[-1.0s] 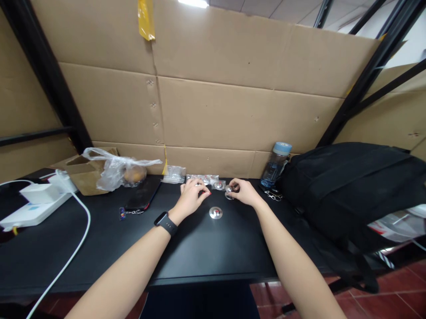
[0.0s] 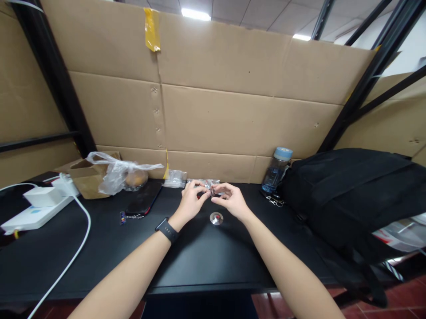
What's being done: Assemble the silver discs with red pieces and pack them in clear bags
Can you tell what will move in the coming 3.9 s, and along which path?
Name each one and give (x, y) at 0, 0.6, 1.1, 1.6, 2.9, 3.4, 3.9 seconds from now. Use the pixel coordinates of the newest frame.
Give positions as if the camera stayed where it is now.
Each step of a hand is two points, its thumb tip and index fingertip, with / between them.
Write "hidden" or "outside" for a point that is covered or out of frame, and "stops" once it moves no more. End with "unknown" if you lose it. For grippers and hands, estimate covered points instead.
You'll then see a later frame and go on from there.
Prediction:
silver disc with red piece: (216, 218) (216, 218) (216, 218) (216, 218) hidden (212, 219) (209, 191)
silver disc: (214, 192) (214, 193) (215, 196) (214, 203) hidden (223, 212) (223, 191)
small red piece: (210, 192) (210, 193) (215, 198) (217, 203) hidden hidden hidden
left hand: (209, 193)/(210, 194) (208, 194)/(209, 194) (210, 194)/(213, 193) (203, 194)/(205, 191) (225, 218)/(222, 216) (212, 212)/(211, 217) (209, 192)/(209, 195)
right hand: (214, 200)/(216, 191) (213, 196)/(213, 196) (217, 200)/(217, 202) (220, 200)/(220, 202) (223, 209)/(222, 208) (227, 212)/(228, 211) (222, 190)/(224, 192)

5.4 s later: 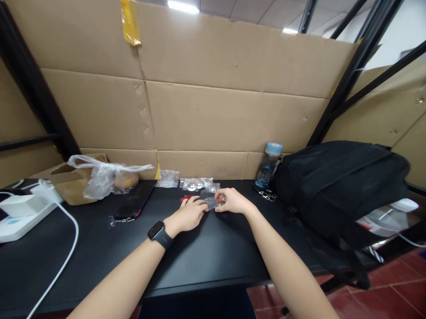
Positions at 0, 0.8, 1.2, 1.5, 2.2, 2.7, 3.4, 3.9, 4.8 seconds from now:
silver disc with red piece: (220, 200) (215, 201) (214, 202) (213, 202) (209, 205) hidden hidden hidden (206, 198)
silver disc: (220, 199) (214, 200) (214, 201) (213, 201) (209, 204) hidden hidden hidden (206, 198)
left hand: (202, 213)/(209, 213) (196, 216)/(210, 216) (196, 216)/(210, 216) (197, 217)/(210, 215) (194, 220)/(212, 217) (202, 209)/(204, 204) (197, 202)/(201, 196) (197, 208)/(204, 203) (198, 196)/(201, 194)
right hand: (217, 211)/(217, 202) (212, 210)/(212, 205) (214, 209)/(216, 204) (211, 210)/(213, 204) (208, 200)/(209, 192) (216, 202)/(212, 198) (214, 202)/(210, 195) (215, 205)/(209, 203) (210, 200)/(211, 192)

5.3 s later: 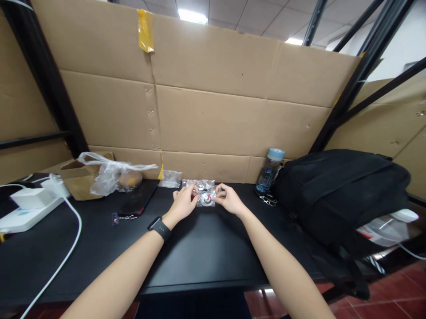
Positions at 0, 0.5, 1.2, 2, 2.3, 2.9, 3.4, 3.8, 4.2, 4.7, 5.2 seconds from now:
silver disc: hidden hidden (225, 200) (220, 191) (206, 192) (207, 190) (210, 193) (213, 207) (213, 219) stops
small red piece: hidden hidden (193, 205) (199, 193) (202, 194) (203, 192) (210, 200) (215, 206) (213, 217) stops
small red piece: hidden hidden hidden hidden hidden hidden hidden hidden (195, 205) (201, 199) (202, 194)
left hand: (198, 196)/(198, 194) (191, 196)/(198, 194) (190, 205)/(191, 206) (198, 195)/(199, 195) (201, 193)/(202, 194) (200, 193)/(202, 193) (206, 196)/(209, 191) (193, 194)/(198, 190) (195, 203)/(194, 206) (201, 199)/(202, 197) (201, 194)/(202, 195)
right hand: (213, 200)/(214, 195) (213, 194)/(207, 195) (226, 205)/(223, 197) (219, 198)/(217, 189) (206, 199)/(207, 188) (205, 197)/(206, 194) (208, 195)/(209, 198) (214, 204)/(214, 205) (225, 204)/(222, 195) stops

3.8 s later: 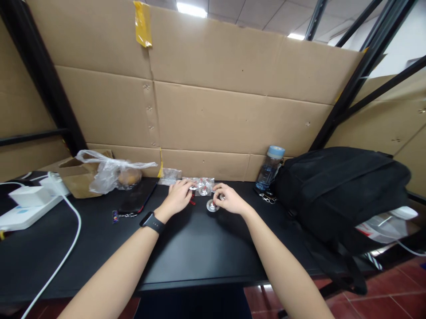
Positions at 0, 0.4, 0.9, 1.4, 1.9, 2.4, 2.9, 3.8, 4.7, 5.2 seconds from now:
silver disc: (212, 206) (213, 217) stops
small red piece: (214, 204) (213, 215) (213, 215) (213, 215) (213, 215) (213, 215) (213, 215) (213, 215) hidden hidden
silver disc: hidden (225, 198) (225, 197) (225, 196) (206, 190) (208, 191) (207, 191) (205, 196) (203, 205) (201, 208)
small red piece: hidden (194, 203) (201, 197) (201, 193) (204, 191) (204, 192) (204, 193) (207, 199) (204, 206) (200, 205)
left hand: (193, 192)/(198, 189) (194, 201)/(193, 204) (201, 198)/(201, 195) (201, 193)/(201, 193) (202, 191)/(204, 190) (202, 191)/(204, 191) (202, 192)/(203, 192) (206, 199)/(209, 195) (204, 209)/(204, 207) (202, 205)/(202, 207)
right hand: (214, 202)/(214, 204) (225, 203)/(222, 193) (227, 201)/(223, 195) (226, 201)/(224, 194) (204, 199)/(208, 189) (204, 199)/(208, 193) (205, 195)/(206, 198) (208, 201)/(207, 202) (207, 205)/(207, 206) (214, 216)/(213, 217)

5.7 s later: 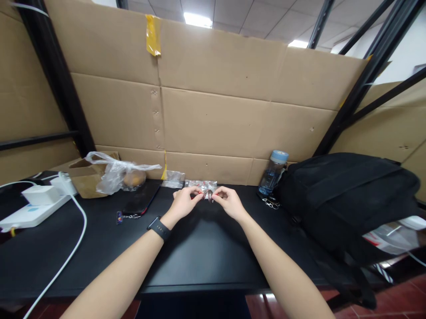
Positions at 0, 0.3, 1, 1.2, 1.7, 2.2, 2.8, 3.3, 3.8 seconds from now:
silver disc: (210, 195) (209, 198) (211, 196) (217, 194) (219, 193) (221, 191) (231, 191) (227, 210) (223, 208)
silver disc: (205, 194) (207, 196) (209, 196) (217, 193) (219, 192) (221, 190) (230, 190) (226, 209) (223, 207)
small clear bag: hidden hidden hidden (174, 178) (175, 180) (171, 178) (212, 206) (218, 208) (215, 210)
left hand: (203, 195)/(203, 196) (206, 195)/(207, 196) (203, 195)/(204, 196) (179, 185)/(185, 184) (168, 191)/(177, 180) (171, 184)/(175, 183) (211, 219)/(217, 216) (212, 226)/(222, 219) (212, 228)/(222, 221)
right hand: (212, 196)/(213, 198) (210, 197)/(212, 198) (208, 202)/(210, 191) (212, 199)/(214, 189) (214, 197)/(215, 187) (216, 195)/(217, 185) (228, 199)/(225, 188) (227, 217)/(228, 214) (221, 218)/(223, 212)

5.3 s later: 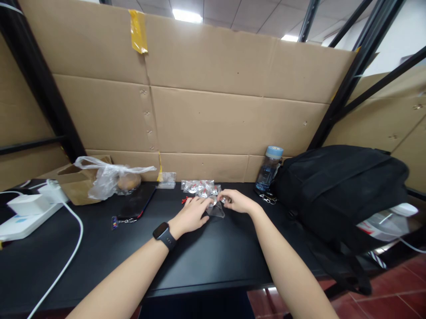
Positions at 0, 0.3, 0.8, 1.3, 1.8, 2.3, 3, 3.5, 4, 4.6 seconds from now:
small clear bag: (216, 208) (212, 202) (212, 205) (213, 204) (210, 200) (211, 194) (211, 190) (215, 190) stops
clear bag of assembled discs: hidden hidden hidden hidden (188, 186) (188, 186) (179, 189) stops
small red piece: hidden hidden hidden hidden hidden hidden hidden (191, 201) (202, 211) (203, 211)
left hand: (208, 217)/(214, 206) (206, 205)/(206, 208) (203, 206)/(206, 201) (205, 211)/(208, 206) (203, 200)/(204, 203) (205, 198)/(203, 201) (178, 192)/(175, 192) (190, 203)/(192, 200) (199, 210)/(200, 212) (203, 209)/(203, 211)
right hand: (223, 206)/(218, 203) (220, 206)/(221, 205) (222, 204)/(216, 199) (222, 210)/(214, 204) (217, 204)/(215, 205) (216, 195)/(216, 199) (219, 195)/(218, 194) (226, 203)/(223, 195) (226, 202)/(223, 197) (220, 200)/(218, 195)

